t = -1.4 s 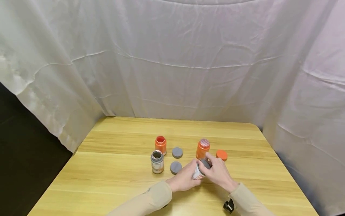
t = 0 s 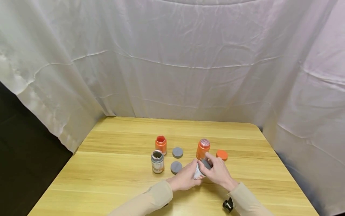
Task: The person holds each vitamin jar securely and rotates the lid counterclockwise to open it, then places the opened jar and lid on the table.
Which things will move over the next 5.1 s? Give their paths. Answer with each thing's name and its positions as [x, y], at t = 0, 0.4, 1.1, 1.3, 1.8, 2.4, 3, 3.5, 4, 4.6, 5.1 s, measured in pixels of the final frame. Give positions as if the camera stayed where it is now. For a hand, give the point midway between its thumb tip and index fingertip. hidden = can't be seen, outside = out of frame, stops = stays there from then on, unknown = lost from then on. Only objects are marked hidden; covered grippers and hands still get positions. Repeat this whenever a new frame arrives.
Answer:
right hand: [204, 164] [203, 165] [203, 166] [202, 166] [201, 168] [203, 171] [206, 171] [200, 164] stops

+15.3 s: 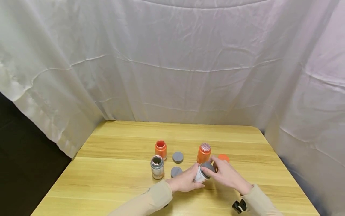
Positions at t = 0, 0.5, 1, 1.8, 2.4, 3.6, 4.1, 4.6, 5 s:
gray vitamin jar with white label: [201, 176] [200, 176] [200, 175] [197, 169] stops
gray jar lid: [208, 170] [208, 170] [207, 169] [205, 164] [205, 159] [204, 161] [204, 161] stops
left hand: [206, 177] [206, 177] [206, 177] [201, 170] [201, 165] stops
right hand: [206, 168] [205, 169] [206, 169] [205, 164] [205, 157] [203, 157] [203, 160] stops

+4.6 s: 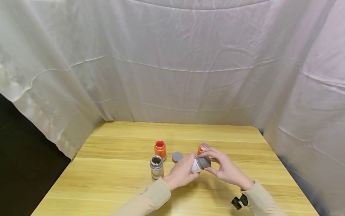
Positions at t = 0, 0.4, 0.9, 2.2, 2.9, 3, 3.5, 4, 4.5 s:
right hand: [203, 164] [201, 162] [204, 156] [204, 160] [205, 161] [205, 161] [206, 163] [202, 160] [204, 156]

